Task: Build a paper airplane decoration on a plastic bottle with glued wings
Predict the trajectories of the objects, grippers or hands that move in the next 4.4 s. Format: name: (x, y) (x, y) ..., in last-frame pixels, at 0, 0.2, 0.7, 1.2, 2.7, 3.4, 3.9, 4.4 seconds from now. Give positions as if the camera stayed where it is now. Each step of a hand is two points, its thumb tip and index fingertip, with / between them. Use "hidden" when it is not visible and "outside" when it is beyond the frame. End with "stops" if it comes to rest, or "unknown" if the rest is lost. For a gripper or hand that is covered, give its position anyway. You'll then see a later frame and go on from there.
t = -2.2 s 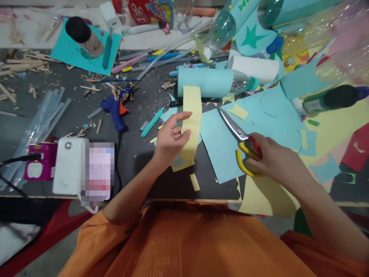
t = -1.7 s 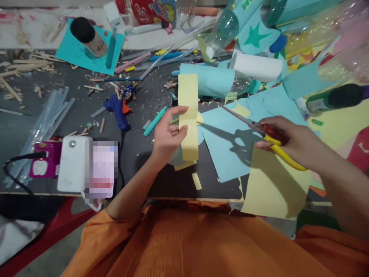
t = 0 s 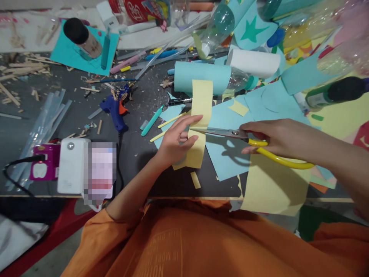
scissors with red and yellow handles: (243, 136) (244, 137) (247, 142) (261, 143) (266, 131) stops
yellow paper strip: (200, 122) (201, 117) (175, 90) (173, 90) (206, 112) (193, 123) (182, 116) (181, 116)
yellow paper offcut: hidden hidden (186, 139) (185, 135) (195, 150) (192, 148) stops
plastic bottle wrapped in light blue paper: (213, 78) (213, 78) (213, 78) (213, 78) (213, 78) (213, 78) (227, 42) (271, 96)
left hand: (193, 137)/(201, 118) (193, 137)/(202, 118) (182, 124)/(181, 103) (180, 124)/(179, 101) (194, 140)/(209, 124) (196, 122)/(195, 125) (186, 119)/(183, 110) (186, 118)/(180, 107)
right hand: (238, 149)/(239, 138) (241, 149)/(243, 139) (246, 149)/(244, 137) (271, 149)/(260, 139) (218, 120)/(214, 121) (200, 122)/(199, 114) (215, 81)/(233, 49) (232, 115)/(218, 104)

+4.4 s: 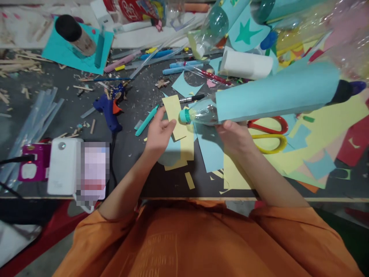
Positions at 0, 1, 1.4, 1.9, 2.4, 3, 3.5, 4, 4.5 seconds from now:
yellow paper strip: (175, 117) (178, 111) (179, 111) (179, 108) (180, 110) (182, 120) (181, 127) stops
plastic bottle wrapped in light blue paper: (259, 98) (253, 107) (256, 104) (259, 103) (260, 102) (253, 102) stops
left hand: (180, 119)/(174, 108) (178, 123)/(182, 110) (173, 115)/(173, 115) (176, 115)/(177, 111) (183, 122)/(178, 113) (183, 128)/(181, 113) (184, 132)/(183, 116) (191, 138)/(185, 116) (190, 134)/(184, 115)
right hand: (224, 116)/(211, 105) (212, 128)/(211, 110) (216, 124)/(212, 106) (218, 123)/(216, 105) (221, 122)/(215, 104) (230, 124)/(216, 108) (231, 126)/(217, 113) (229, 127)/(213, 110) (229, 128)/(213, 113)

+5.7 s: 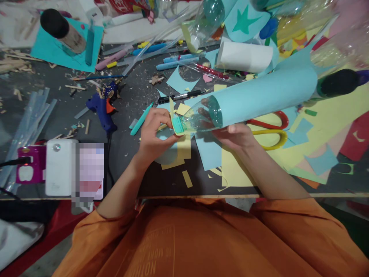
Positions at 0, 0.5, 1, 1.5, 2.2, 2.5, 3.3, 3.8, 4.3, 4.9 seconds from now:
yellow paper strip: (174, 123) (175, 121) (175, 119) (176, 117) (179, 114) (180, 113) (176, 121) (171, 125) (168, 124) (187, 132)
plastic bottle wrapped in light blue paper: (249, 99) (251, 98) (252, 95) (252, 95) (251, 96) (251, 96) (268, 75) (262, 60) (257, 84) (257, 84)
black pen: (179, 97) (179, 97) (179, 97) (179, 97) (179, 97) (179, 97) (179, 97) (179, 97) (179, 100) (231, 70)
left hand: (184, 133)/(172, 129) (180, 130)/(173, 127) (178, 128)/(175, 126) (177, 128)/(175, 120) (177, 130)/(179, 120) (178, 132)/(178, 122) (173, 119)/(177, 105) (174, 118)/(173, 110) (164, 107)/(158, 127) (184, 126)/(182, 121)
right hand: (225, 128)/(209, 103) (220, 127)/(210, 104) (224, 124)/(214, 110) (220, 123)/(209, 102) (223, 123)/(213, 110) (220, 123)/(205, 103) (240, 106)/(232, 103) (250, 90)/(282, 51) (190, 96)/(185, 97) (199, 84)/(206, 86)

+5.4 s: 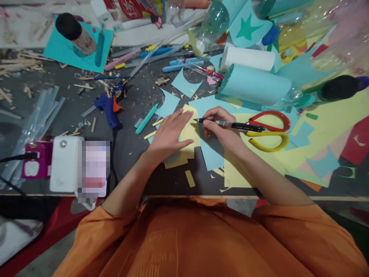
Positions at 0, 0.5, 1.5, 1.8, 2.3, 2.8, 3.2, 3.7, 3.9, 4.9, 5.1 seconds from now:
black pen: (228, 125) (226, 126) (219, 132) (219, 132) (220, 132) (220, 131) (219, 130) (224, 128) (219, 129) (220, 130) (223, 129)
left hand: (193, 141)/(193, 114) (192, 142)/(193, 112) (194, 142)/(193, 112) (193, 140)/(193, 112) (192, 141)/(193, 112) (191, 141)/(192, 111) (192, 141)/(193, 111) (191, 142)/(192, 112) (192, 143)/(191, 112) (195, 142)/(190, 104) (194, 142)/(190, 104)
right hand: (199, 121)/(205, 120) (199, 125)/(202, 127) (196, 134)/(198, 136) (196, 132)/(198, 136) (197, 131)/(199, 134) (196, 132)/(197, 135) (196, 133)/(198, 136) (198, 133)/(202, 135) (196, 132)/(197, 135) (195, 131)/(196, 133) (197, 128)/(198, 131)

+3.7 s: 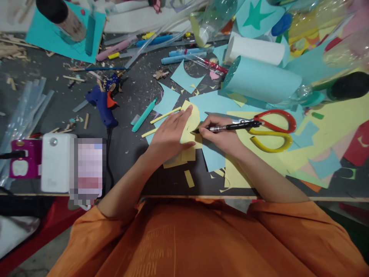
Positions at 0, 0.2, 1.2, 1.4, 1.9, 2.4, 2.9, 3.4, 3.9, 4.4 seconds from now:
left hand: (191, 141)/(192, 109) (191, 142)/(192, 110) (195, 141)/(190, 101) (193, 141)/(190, 101) (191, 143)/(193, 117) stops
right hand: (198, 131)/(202, 134) (196, 131)/(198, 134) (196, 130)/(196, 131) (197, 127)/(199, 130) (200, 126)/(204, 131) (200, 125)/(201, 129) (201, 126)/(204, 130) (205, 124)/(210, 130) (202, 127)/(204, 129) (201, 129)/(203, 132)

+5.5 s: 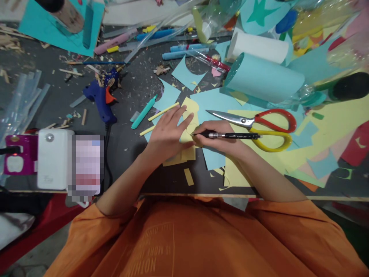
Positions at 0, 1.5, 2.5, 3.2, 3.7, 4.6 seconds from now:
black pen: (226, 135) (234, 131) (234, 122) (223, 120) (219, 119) (218, 120)
left hand: (191, 141)/(193, 117) (192, 142)/(192, 115) (191, 141)/(192, 116) (188, 154)/(194, 148) stops
right hand: (197, 136)/(199, 140) (203, 132)/(207, 137) (202, 116)/(204, 116) (188, 119)/(202, 127) (188, 123)/(200, 128) (185, 120)/(196, 124)

